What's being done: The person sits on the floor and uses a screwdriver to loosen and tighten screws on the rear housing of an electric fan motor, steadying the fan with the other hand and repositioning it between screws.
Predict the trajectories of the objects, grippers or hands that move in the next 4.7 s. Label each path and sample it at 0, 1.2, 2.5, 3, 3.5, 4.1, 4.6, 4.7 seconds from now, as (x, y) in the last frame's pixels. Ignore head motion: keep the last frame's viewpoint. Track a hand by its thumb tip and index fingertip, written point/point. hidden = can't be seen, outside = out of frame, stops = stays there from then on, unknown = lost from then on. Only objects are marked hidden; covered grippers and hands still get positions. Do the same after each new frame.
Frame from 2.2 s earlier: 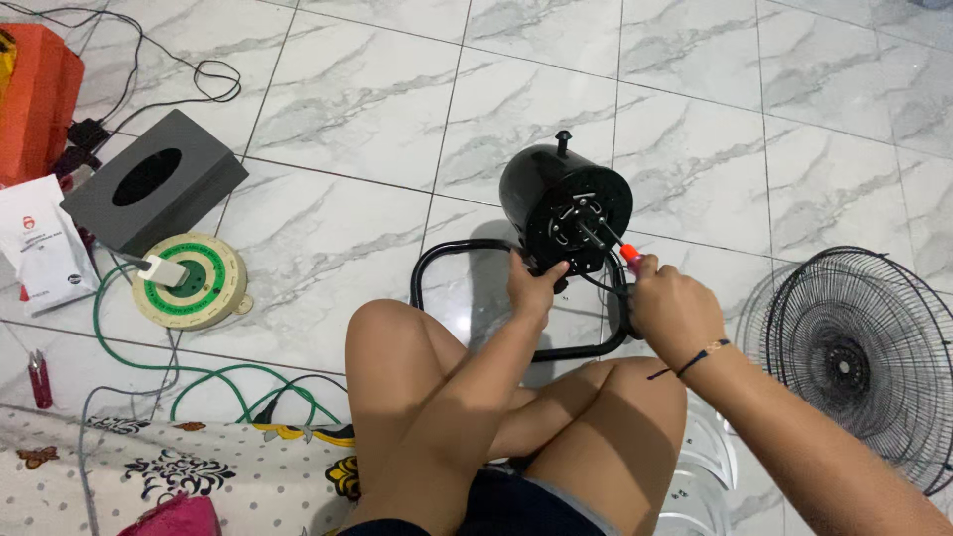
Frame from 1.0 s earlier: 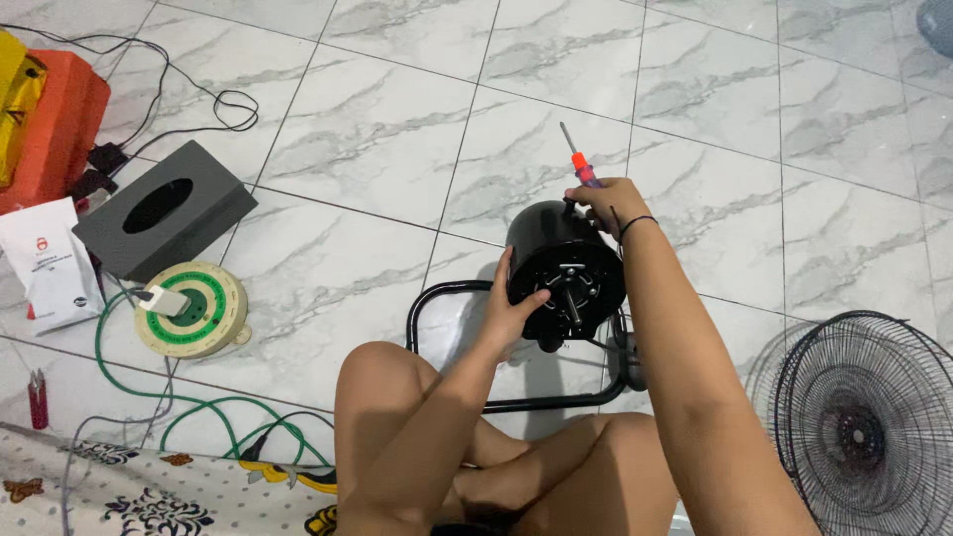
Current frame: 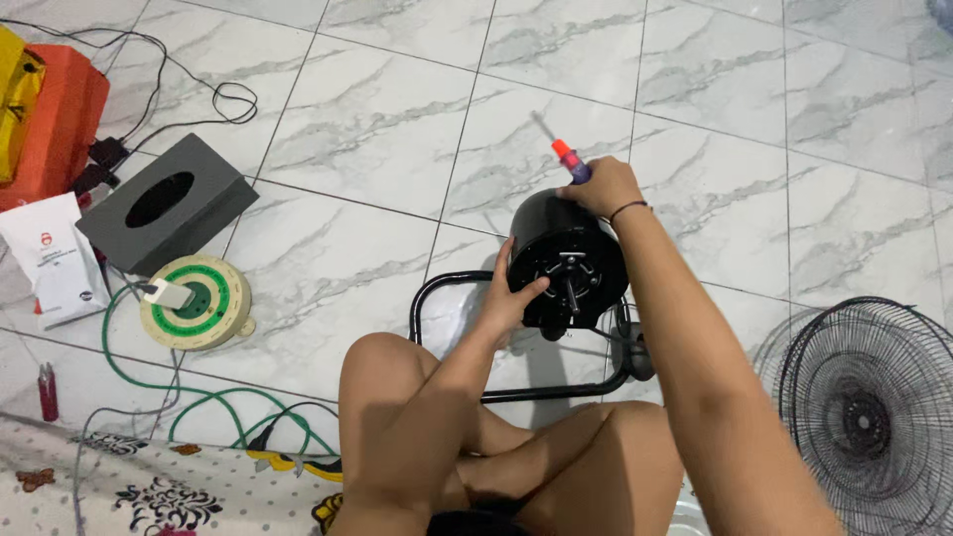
screwdriver with purple and orange handle: (564, 153) (588, 162) (663, 343) (583, 370) (596, 356) (539, 371) (610, 350) (624, 343)
left hand: (547, 280)/(511, 236) (556, 286)/(522, 240) (534, 285)/(525, 280) (512, 355)/(495, 337) (497, 373)/(493, 365) (499, 370)/(495, 360) (556, 344)/(563, 338) (561, 340)/(567, 332)
right hand: (558, 195)/(583, 191) (573, 194)/(591, 203) (643, 361)/(650, 348) (596, 369)/(591, 368) (559, 349)/(556, 340) (546, 365)/(543, 361) (571, 353)/(573, 350) (580, 344)/(582, 339)

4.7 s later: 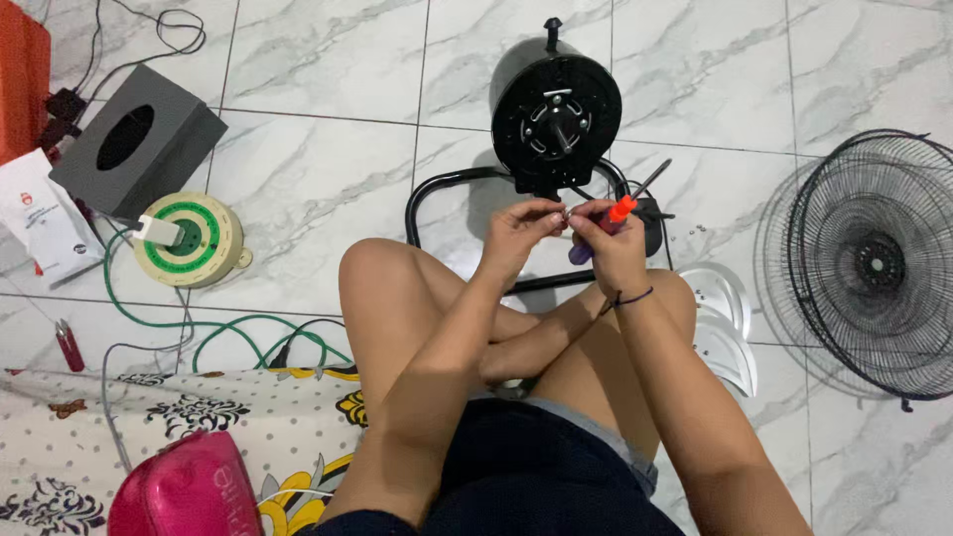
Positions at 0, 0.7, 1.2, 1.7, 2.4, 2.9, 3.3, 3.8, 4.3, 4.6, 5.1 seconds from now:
screwdriver with purple and orange handle: (621, 210) (607, 185) (603, 160) (609, 161) (615, 156) (603, 157) (611, 156) (608, 155) (613, 205) (599, 195) (595, 182)
small metal screw: (566, 216) (564, 188) hidden hidden hidden hidden hidden hidden hidden hidden hidden
left hand: (556, 219)/(561, 210) (562, 191)/(560, 187) (547, 167)/(497, 122) (555, 165)/(502, 115) (563, 163)/(565, 157) (559, 162)/(561, 157) (558, 162)/(560, 157) (560, 160)/(543, 159) stops
right hand: (576, 220)/(577, 215) (569, 190)/(570, 189) (570, 158)/(571, 165) (577, 158)/(580, 161) (579, 159)/(585, 167) (574, 157)/(580, 163) (573, 159)/(584, 168) (574, 160)/(586, 167) (625, 237)/(631, 210) (609, 224)/(613, 197) (610, 201)/(610, 193)

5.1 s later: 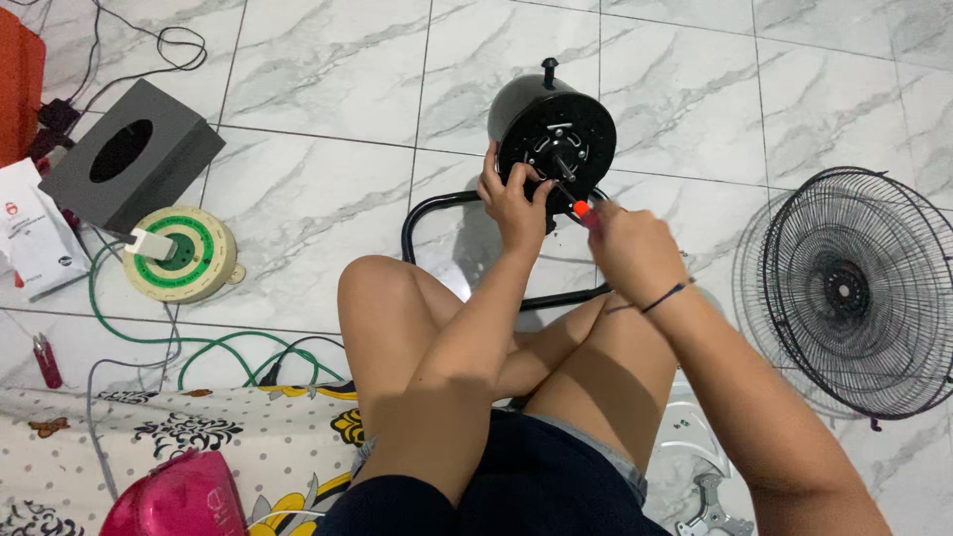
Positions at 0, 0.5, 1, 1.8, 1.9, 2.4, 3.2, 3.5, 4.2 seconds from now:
screwdriver with purple and orange handle: (584, 211) (587, 227) (584, 228) (588, 228) (587, 221) (595, 229) (596, 226) (592, 226) (583, 237)
left hand: (552, 186)/(535, 183) (576, 220)/(580, 206) (567, 215)/(584, 199) (580, 234)/(584, 210) (591, 236)/(588, 213) (592, 235)/(597, 215) (586, 224)/(600, 208) (594, 232)/(594, 211) (595, 229)/(588, 215)
right hand: (598, 229)/(598, 222) (604, 222)/(584, 227) (595, 278)/(594, 255) (590, 261)/(606, 244) (592, 248)/(618, 240) (596, 260)/(616, 242) (597, 270)/(609, 249) (590, 256)/(610, 243) (571, 267)/(601, 248)

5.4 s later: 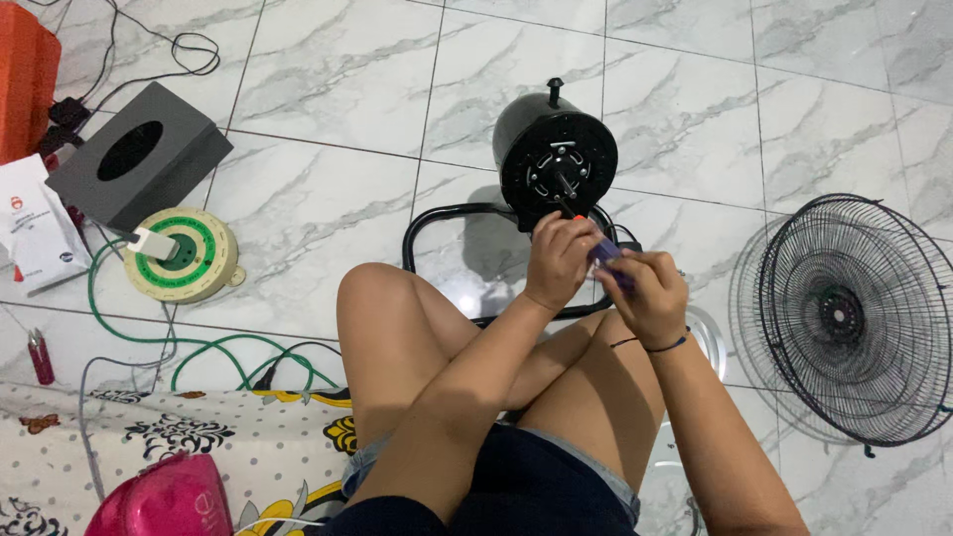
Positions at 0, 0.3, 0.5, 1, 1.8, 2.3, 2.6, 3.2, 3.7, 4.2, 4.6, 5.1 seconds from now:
screwdriver with purple and orange handle: (594, 240) (591, 245) (587, 249) (590, 237) (587, 233) (595, 240) (600, 250) (595, 253) (594, 245) (599, 243) (599, 228) (602, 213)
left hand: (593, 246)/(599, 233) (584, 250)/(594, 228) (601, 247)/(593, 235) (595, 246)/(597, 232) (529, 184)/(489, 147) (573, 238)/(546, 210) (598, 255)/(611, 241) (600, 265)/(607, 244) (593, 252)/(608, 227) (591, 245)/(612, 228) (587, 229)/(599, 211) (592, 216)/(605, 194)
right hand: (595, 277)/(613, 261) (594, 273)/(603, 256) (579, 282)/(611, 263) (604, 271)/(616, 258) (602, 266)/(619, 265) (639, 268)/(627, 250) (638, 264)/(624, 252) (602, 287)/(629, 309) (601, 285)/(629, 276) (605, 284)/(629, 259) (599, 242)/(628, 245) (606, 227)/(641, 235)

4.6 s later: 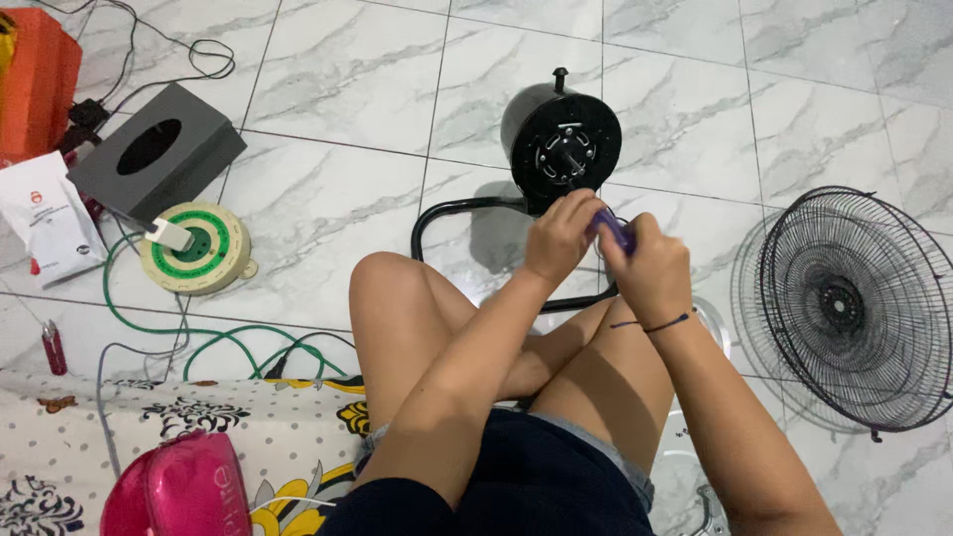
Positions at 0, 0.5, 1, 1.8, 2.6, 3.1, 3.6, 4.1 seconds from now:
screwdriver with purple and orange handle: (602, 217) (604, 203) (596, 206) (594, 222) (663, 222) (629, 161) (636, 150) (634, 143)
left hand: (589, 220)/(602, 200) (594, 206)/(607, 184) (568, 219)/(567, 181) (556, 139)/(566, 121) (524, 186)/(510, 170) (505, 198)/(499, 194) (500, 176)/(488, 161) (507, 171)/(497, 164)
right hand: (602, 231)/(630, 233) (608, 216)/(643, 223) (624, 221)/(635, 225) (604, 252)/(623, 251) (658, 256)/(654, 252) (600, 190)/(605, 184) (606, 176)/(609, 172) (604, 169)/(609, 167)

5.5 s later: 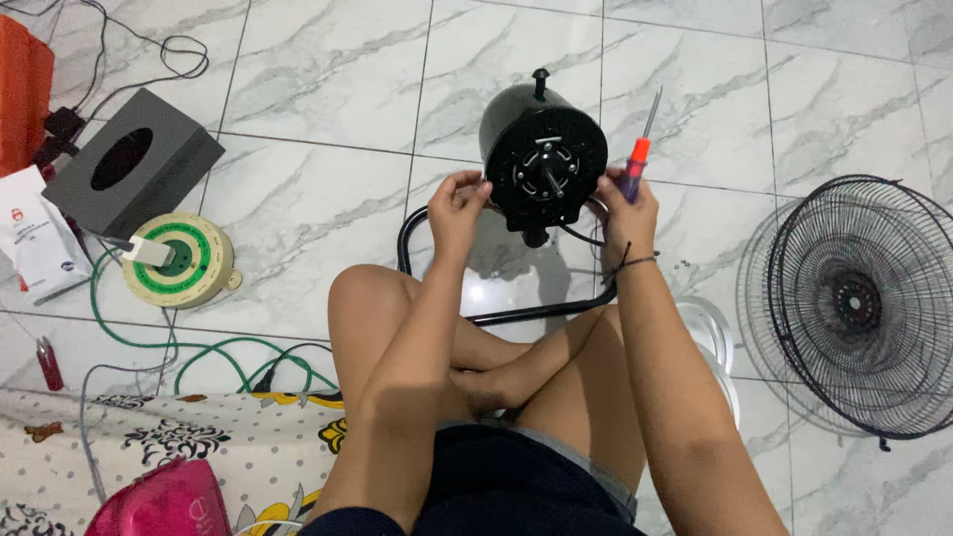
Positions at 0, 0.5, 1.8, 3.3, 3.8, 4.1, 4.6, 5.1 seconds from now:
screwdriver with purple and orange handle: (640, 153) (634, 134) (654, 134) (498, 332) (489, 310) (494, 266) (498, 231) (502, 230)
small metal screw: hidden hidden hidden hidden (548, 271) (546, 244) (525, 214) (528, 215)
left hand: (488, 186)/(482, 179) (488, 177)/(482, 170) (466, 154)/(466, 156) (502, 308)/(513, 320) (497, 288)/(499, 303) (512, 250)/(503, 246) (520, 212)/(516, 208) (526, 213)/(520, 209)
right hand: (601, 181)/(606, 174) (599, 164)/(607, 161) (622, 148)/(610, 157) (544, 268)/(550, 265) (537, 286)/(539, 288) (550, 254)/(550, 253) (528, 208)/(528, 205) (532, 215)/(537, 211)

